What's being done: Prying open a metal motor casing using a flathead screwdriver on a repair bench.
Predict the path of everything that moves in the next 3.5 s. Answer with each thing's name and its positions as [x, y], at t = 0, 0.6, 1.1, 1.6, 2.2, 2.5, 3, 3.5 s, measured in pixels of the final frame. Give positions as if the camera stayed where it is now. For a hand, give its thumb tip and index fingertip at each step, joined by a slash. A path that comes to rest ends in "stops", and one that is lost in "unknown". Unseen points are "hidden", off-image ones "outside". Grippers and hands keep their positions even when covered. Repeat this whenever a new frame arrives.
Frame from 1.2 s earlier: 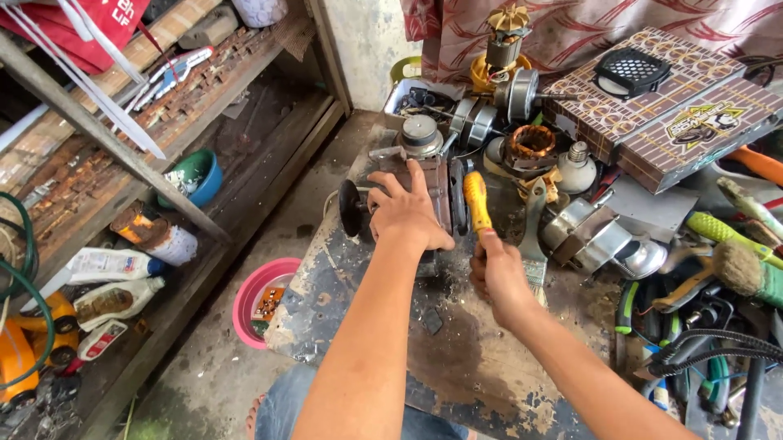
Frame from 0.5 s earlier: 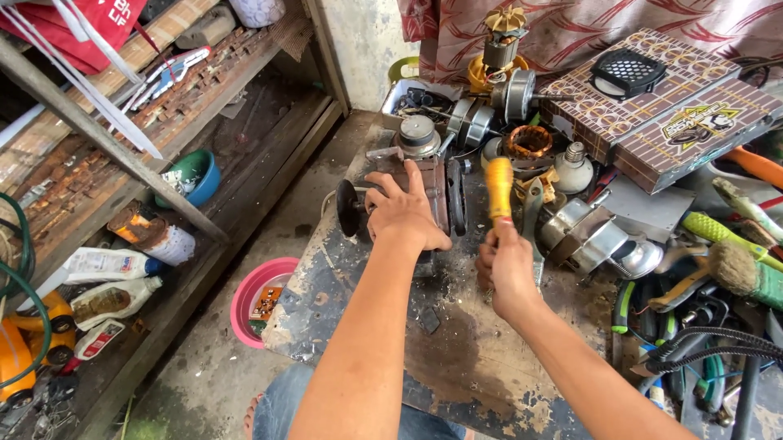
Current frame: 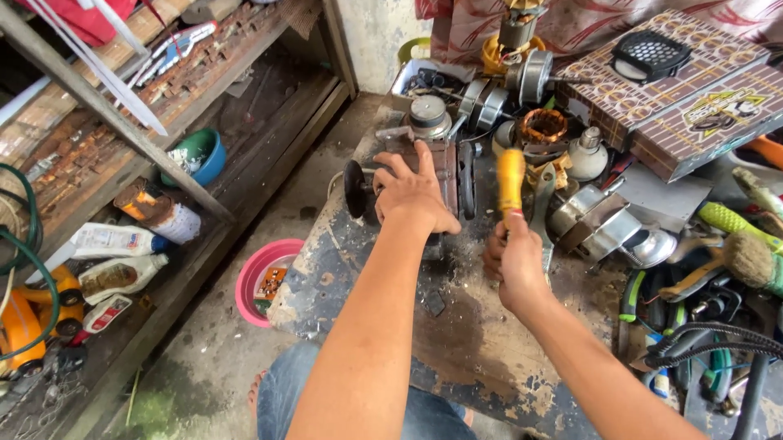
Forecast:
yellow-handled screwdriver: [511, 198] [488, 207] [488, 206] [487, 206] [512, 177] [494, 197] [486, 200] [487, 201]
right hand: [514, 213]/[500, 236] [496, 224]/[486, 249] [497, 222]/[486, 246] [499, 220]/[485, 245] [519, 193]/[499, 211] [504, 210]/[487, 233] [499, 214]/[484, 240] [497, 216]/[483, 243]

